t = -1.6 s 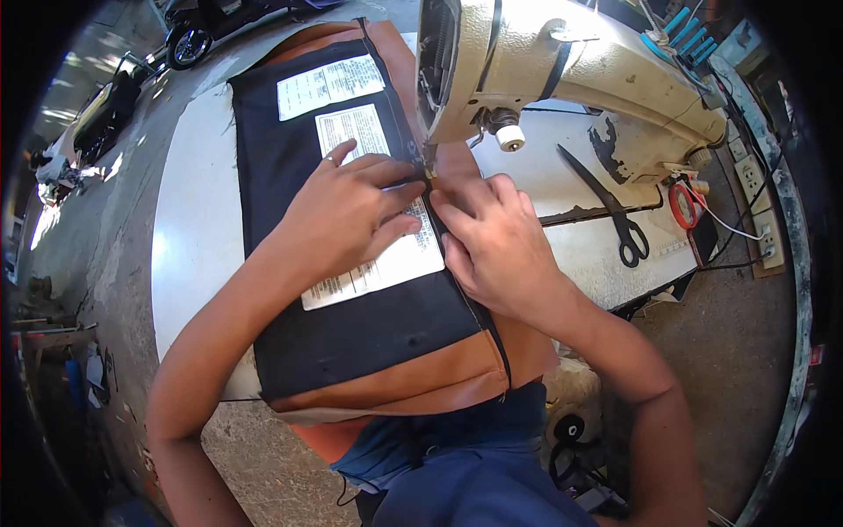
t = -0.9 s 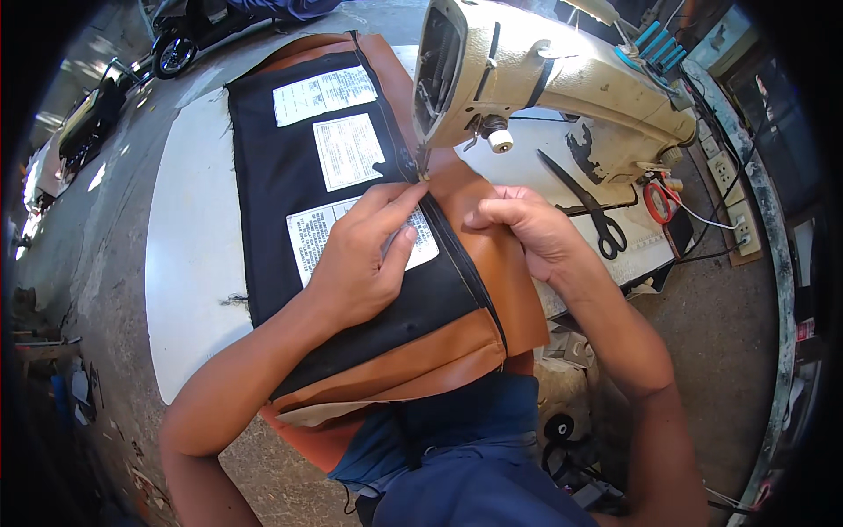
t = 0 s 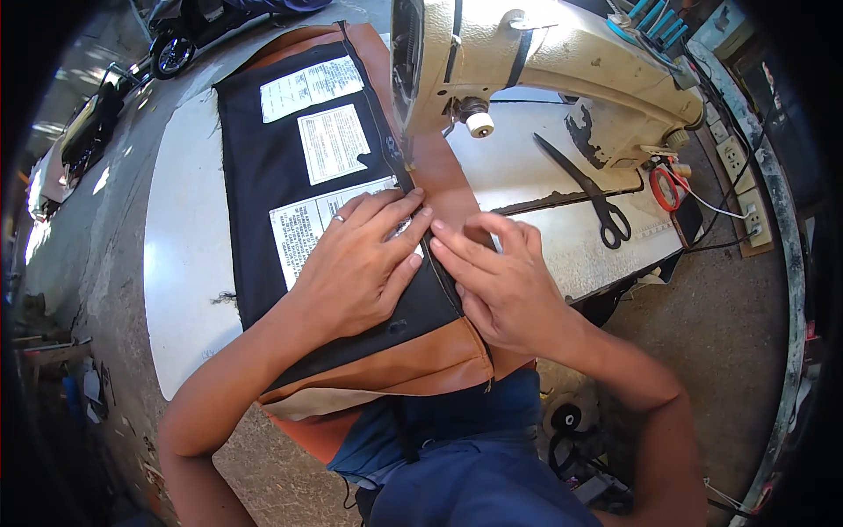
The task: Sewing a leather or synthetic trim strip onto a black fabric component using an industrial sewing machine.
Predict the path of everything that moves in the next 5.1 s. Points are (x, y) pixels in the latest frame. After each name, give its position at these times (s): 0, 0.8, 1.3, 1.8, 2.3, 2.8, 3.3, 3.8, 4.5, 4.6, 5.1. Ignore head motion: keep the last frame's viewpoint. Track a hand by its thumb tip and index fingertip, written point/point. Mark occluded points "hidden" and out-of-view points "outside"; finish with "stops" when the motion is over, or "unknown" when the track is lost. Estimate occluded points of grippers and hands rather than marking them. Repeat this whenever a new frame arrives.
black fabric panel with white labels and brown leather trim: (358, 211) (349, 202) (335, 185) (339, 193) (354, 190) (344, 150) (356, 148) (349, 189) (343, 186) (344, 186) (348, 193)
left hand: (414, 254)/(430, 213) (414, 259)/(423, 210) (395, 218)/(403, 176) (425, 284)/(434, 232) (448, 336)/(450, 279) (377, 223)/(398, 201) (389, 214)/(407, 196) (449, 306)/(456, 287) (415, 282)/(429, 231) (418, 289)/(431, 238) (429, 326)/(429, 265)
right hand: (469, 284)/(438, 238) (464, 302)/(431, 248) (448, 261)/(412, 212) (497, 316)/(463, 263) (475, 305)/(460, 302) (441, 190)/(433, 158) (442, 195)/(428, 172) (459, 272)/(448, 266) (458, 301)/(446, 292) (459, 303)/(446, 293) (556, 279)/(532, 249)

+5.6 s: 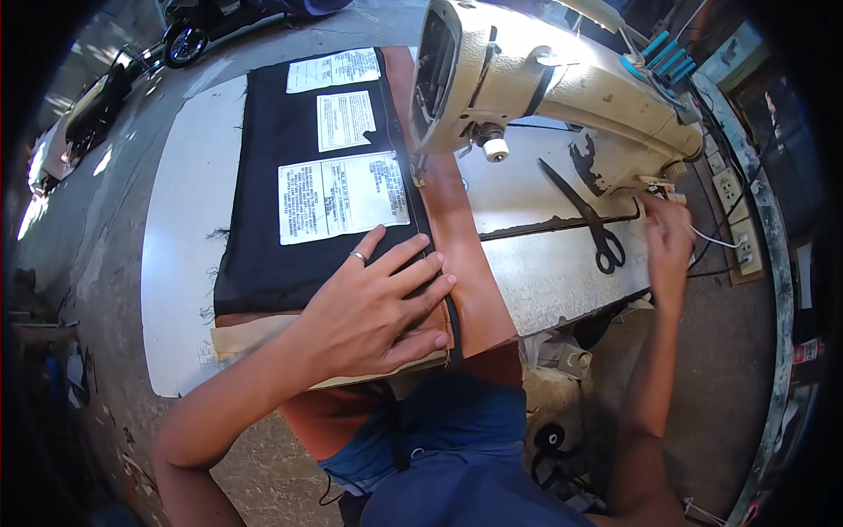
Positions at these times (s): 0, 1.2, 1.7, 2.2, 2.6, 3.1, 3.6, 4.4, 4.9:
black fabric panel with white labels and brown leather trim: (356, 195) (348, 195) (344, 174) (341, 152) (345, 149) (341, 136) (336, 130) (334, 117) (327, 106)
left hand: (439, 337)/(449, 280) (430, 301)/(429, 241) (423, 276)/(421, 217) (413, 248)/(414, 207) (423, 292)/(431, 260) (417, 257)/(420, 238) (412, 258)/(417, 235) (402, 223)/(407, 210) (395, 193)/(402, 185)
right hand: (644, 228)/(641, 195) (465, 325)/(436, 280) (459, 297)/(430, 253) (458, 264)/(423, 217) (468, 290)/(429, 246) (464, 269)/(426, 230) (455, 253)/(430, 234) (464, 253)/(428, 226) (464, 245)/(421, 203)

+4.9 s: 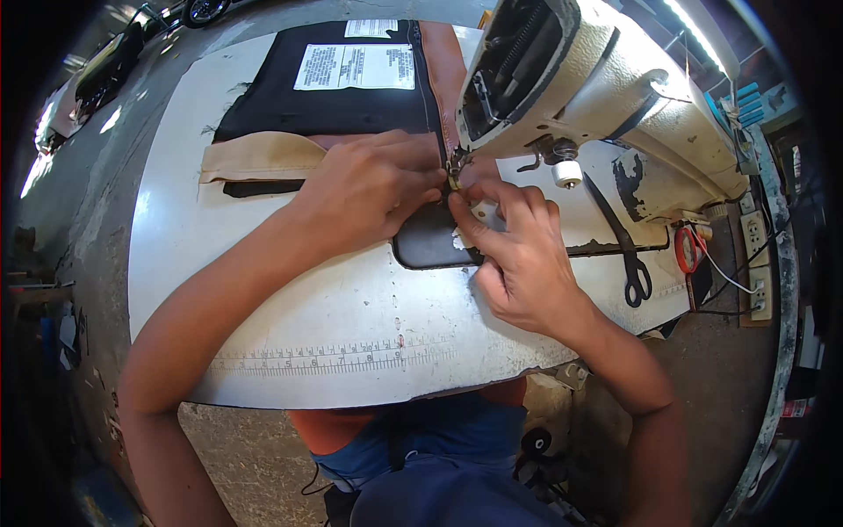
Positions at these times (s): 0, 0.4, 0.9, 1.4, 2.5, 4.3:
black fabric panel with white labels and brown leather trim: (358, 79) (350, 74) (346, 66) (334, 57) (309, 55) (347, 298)
black scissors: (622, 237) (622, 237) (615, 212) hidden (581, 193) (560, 178)
left hand: (426, 191)/(435, 181) (428, 171)/(441, 159) (432, 149)/(434, 141) (408, 120)/(412, 111) (307, 76)/(295, 72) unknown
right hand: (495, 258)/(454, 206) (571, 219)/(566, 181) (613, 218)/(612, 200) (568, 143)/(545, 134) (533, 162)/(522, 142) (539, 163)/(533, 144)

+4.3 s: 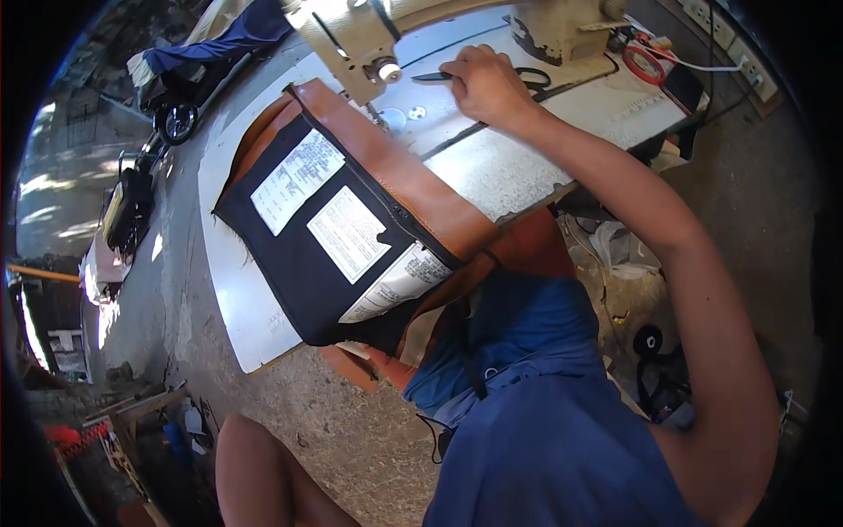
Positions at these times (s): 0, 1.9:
right hand: (468, 78)/(456, 68) (531, 220)/(531, 228)

